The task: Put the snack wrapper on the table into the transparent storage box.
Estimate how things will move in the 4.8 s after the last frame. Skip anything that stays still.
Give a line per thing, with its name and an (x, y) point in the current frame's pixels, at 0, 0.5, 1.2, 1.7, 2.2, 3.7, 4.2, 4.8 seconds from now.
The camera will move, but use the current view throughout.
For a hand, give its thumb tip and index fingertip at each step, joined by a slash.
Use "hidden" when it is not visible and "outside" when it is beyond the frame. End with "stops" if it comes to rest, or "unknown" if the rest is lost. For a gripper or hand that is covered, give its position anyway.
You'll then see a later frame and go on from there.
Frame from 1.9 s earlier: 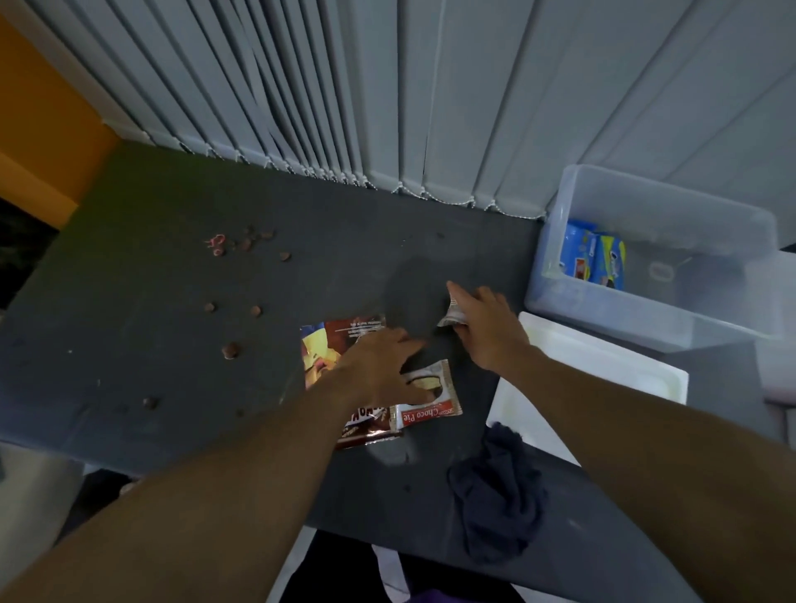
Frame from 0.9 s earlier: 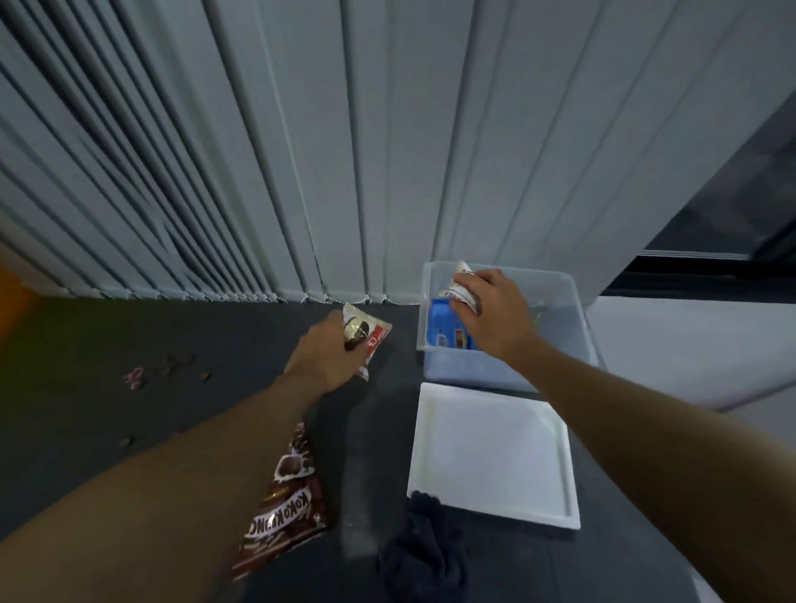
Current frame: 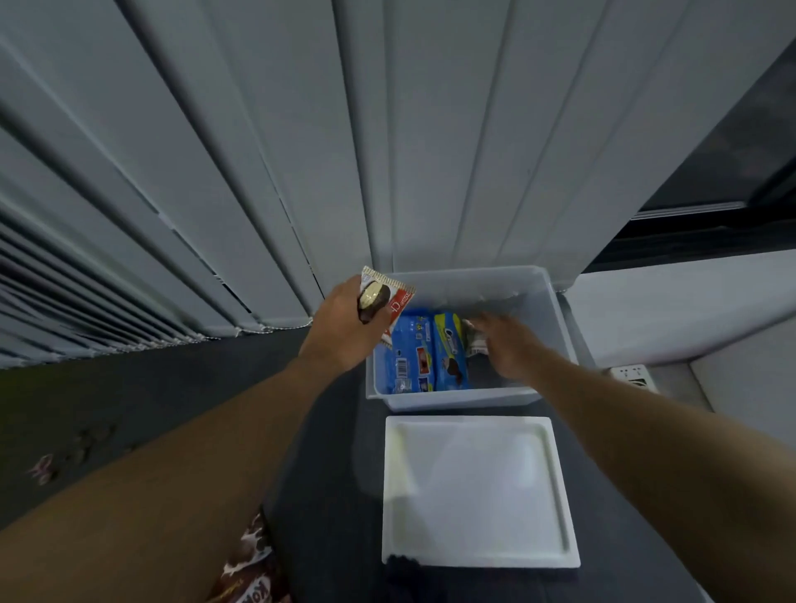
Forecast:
small white snack packet: (475, 338) (494, 332) stops
red and white Choco Pie packet: (381, 301) (433, 306) (501, 371) (501, 372) (493, 364) stops
brown Koko Krunch bag: (249, 574) (249, 574) hidden hidden hidden (232, 575) (223, 580) (263, 464)
left hand: (388, 306)/(375, 298) (435, 314)/(420, 269) (494, 375)/(495, 336) (489, 376)/(490, 324) (461, 339)/(461, 301) (192, 570)/(175, 508) (178, 534)/(189, 512) (227, 478)/(207, 455)
right hand: (491, 341)/(470, 317) (540, 310)/(553, 280) (548, 313)/(556, 283) (547, 309)/(555, 278) (538, 311)/(554, 280) (237, 543)/(244, 477) (228, 528)/(234, 490) (305, 411)/(287, 405)

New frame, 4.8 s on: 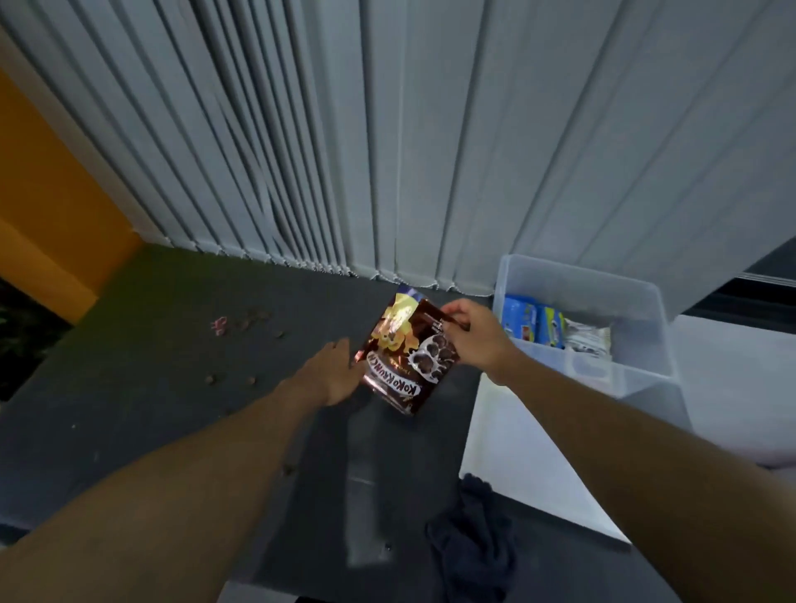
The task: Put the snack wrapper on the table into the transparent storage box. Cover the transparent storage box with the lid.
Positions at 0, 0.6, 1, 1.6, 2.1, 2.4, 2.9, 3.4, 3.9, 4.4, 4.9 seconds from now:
brown Koko Krunch bag: (408, 352) (551, 285) (596, 297) (546, 332) (531, 334) (536, 331) (552, 335) stops
white rectangular lid: (547, 450) (547, 450) (547, 450) (547, 450) (547, 450) (547, 450) (547, 450) (547, 450) (547, 450) (545, 446) (553, 435)
left hand: (375, 357)/(352, 345) (471, 274)/(470, 262) (537, 274)/(537, 261) (535, 285)/(519, 249) (530, 288)/(517, 248) (528, 293)/(520, 250) (541, 298)/(531, 262) (539, 339)/(531, 309) (502, 429)/(491, 400) (497, 425)/(480, 406) (472, 399)/(468, 389)
right hand: (447, 326)/(437, 316) (606, 289)/(604, 280) (629, 315)/(632, 300) (546, 350)/(565, 309) (525, 354)/(533, 310) (531, 353)/(541, 309) (573, 307)/(592, 284) (595, 353)/(619, 326) (574, 463)/(612, 441) (598, 501)/(627, 465) (646, 491)/(652, 465)

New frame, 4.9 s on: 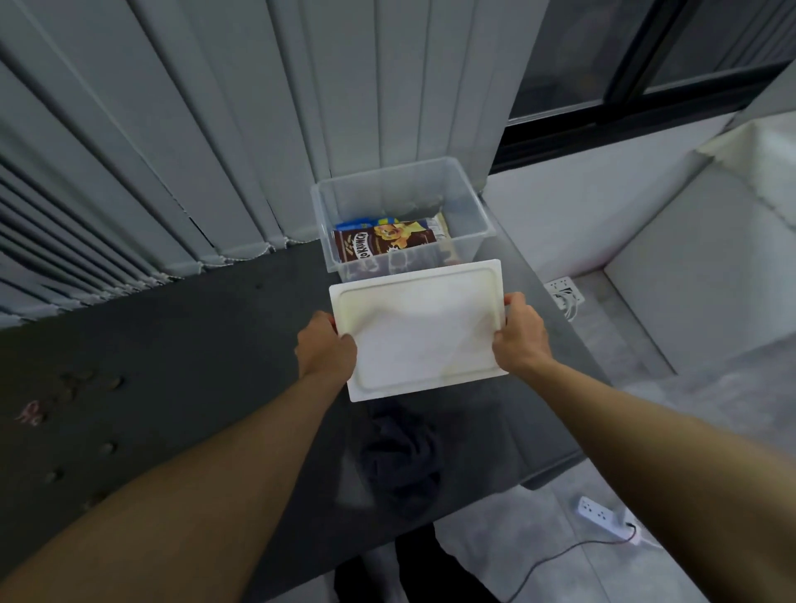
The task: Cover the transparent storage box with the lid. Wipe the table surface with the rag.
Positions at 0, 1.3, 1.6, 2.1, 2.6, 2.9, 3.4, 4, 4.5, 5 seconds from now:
white rectangular lid: (422, 328) (402, 208) stops
left hand: (341, 336)/(335, 329) (331, 222)/(328, 218) (335, 222)/(325, 216) (368, 201)/(337, 175) (379, 205)/(340, 177) (379, 209)/(340, 182) (364, 210)/(332, 187) (349, 189)/(330, 163) (317, 177)/(294, 149) (202, 233)/(168, 197)
right hand: (505, 331)/(503, 308) (481, 200)/(475, 208) (473, 199)/(470, 202) (416, 189)/(435, 161) (410, 189)/(436, 160) (409, 194)/(431, 167) (409, 195)/(431, 169) (398, 168)/(417, 142) (368, 154)/(388, 122) (254, 201)/(276, 164)

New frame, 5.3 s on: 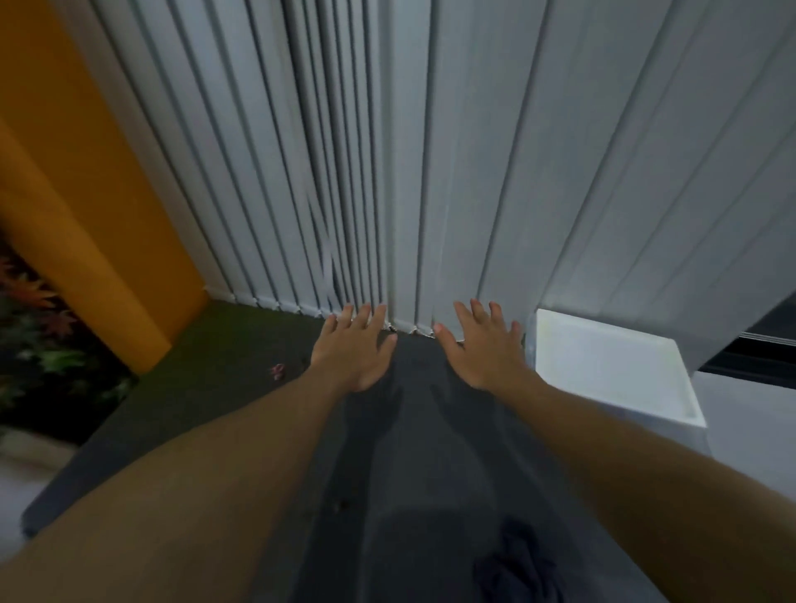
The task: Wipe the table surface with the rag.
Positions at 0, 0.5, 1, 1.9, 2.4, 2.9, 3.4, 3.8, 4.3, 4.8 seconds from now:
dark blue rag: (517, 568) (517, 568) (517, 568) (480, 468) (435, 380) (384, 392) (374, 380) (398, 364) (402, 361) (397, 354)
left hand: (392, 333)/(380, 300) (346, 368)/(340, 331) (457, 467)/(453, 429) (462, 443)/(457, 447) (415, 350)/(415, 356) (391, 334)/(390, 339) (381, 338)/(379, 337) (350, 368)/(345, 369) (392, 361)/(384, 360) (394, 336)/(399, 320)
right hand: (438, 325)/(457, 301) (397, 359)/(422, 334) (520, 467)/(539, 444) (500, 452)/(497, 443) (458, 361)/(464, 357) (403, 364)/(402, 352) (394, 353)/(398, 345) (420, 325)/(414, 324) (431, 316)/(417, 308) (418, 361)/(416, 344)

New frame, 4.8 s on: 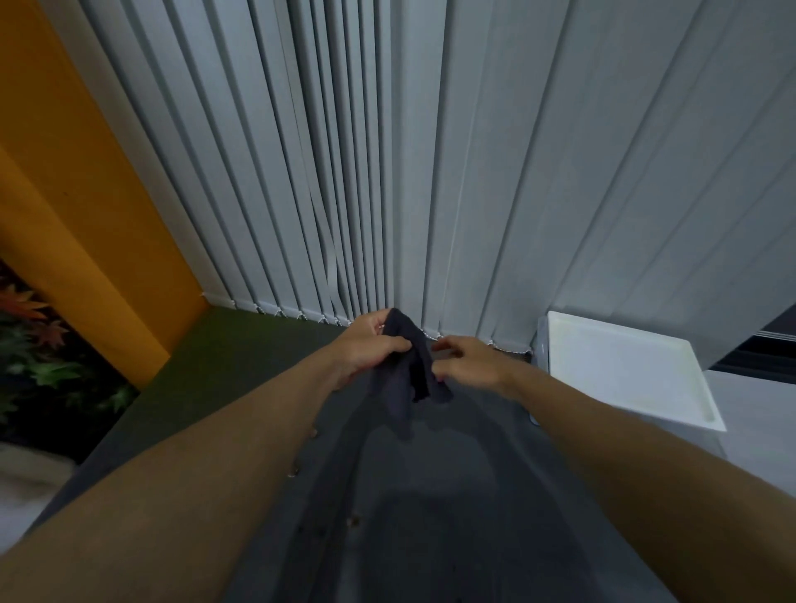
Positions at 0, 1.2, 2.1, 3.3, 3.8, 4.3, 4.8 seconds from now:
dark blue rag: (410, 367) (408, 421) (406, 444) (403, 434) (403, 434) (403, 434) hidden
left hand: (406, 347)/(411, 331) (363, 394)/(367, 395) (357, 405)/(359, 397) (319, 349)/(305, 320) (277, 367)/(262, 336) (25, 462)/(18, 425) outside
right hand: (432, 373)/(428, 354) (437, 389)/(424, 387) (423, 411)/(415, 402) (368, 339)/(369, 314) (328, 353)/(330, 322) (102, 424)/(125, 382) outside

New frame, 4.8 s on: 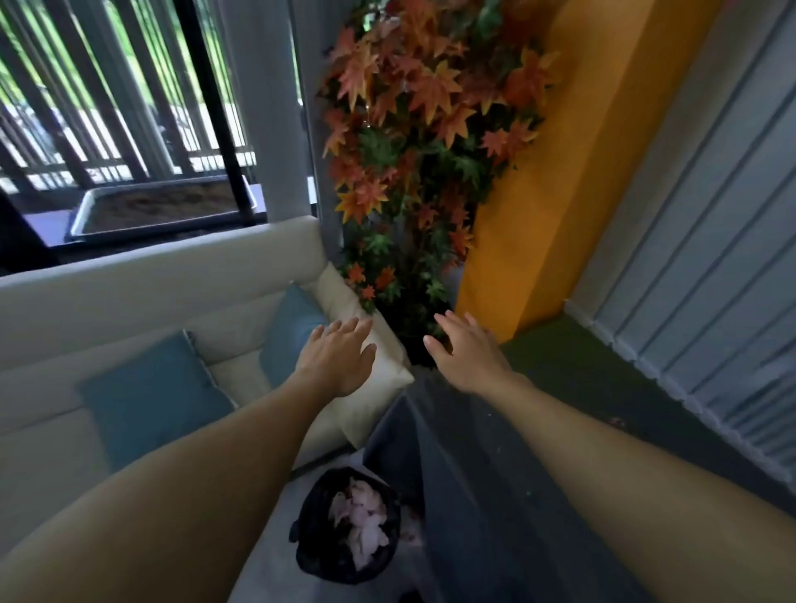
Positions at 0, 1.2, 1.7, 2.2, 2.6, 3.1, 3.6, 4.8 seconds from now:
trash bin with black liner: (348, 525) (348, 525) (348, 525) (348, 525) (349, 520) (346, 532) (323, 520) (392, 508)
left hand: (373, 342)/(368, 315) (306, 401)/(299, 381) (315, 448)/(308, 430) (328, 484)/(320, 471) (328, 523)/(319, 505) (312, 538)/(306, 512) (271, 525)/(271, 498) (316, 518)/(316, 497)
right hand: (427, 335)/(436, 312) (344, 382)/(351, 367) (352, 435)/(361, 420) (363, 480)/(371, 469) (373, 506)/(381, 500) (368, 520)/(371, 507) (351, 498)/(360, 481) (441, 487)/(452, 463)

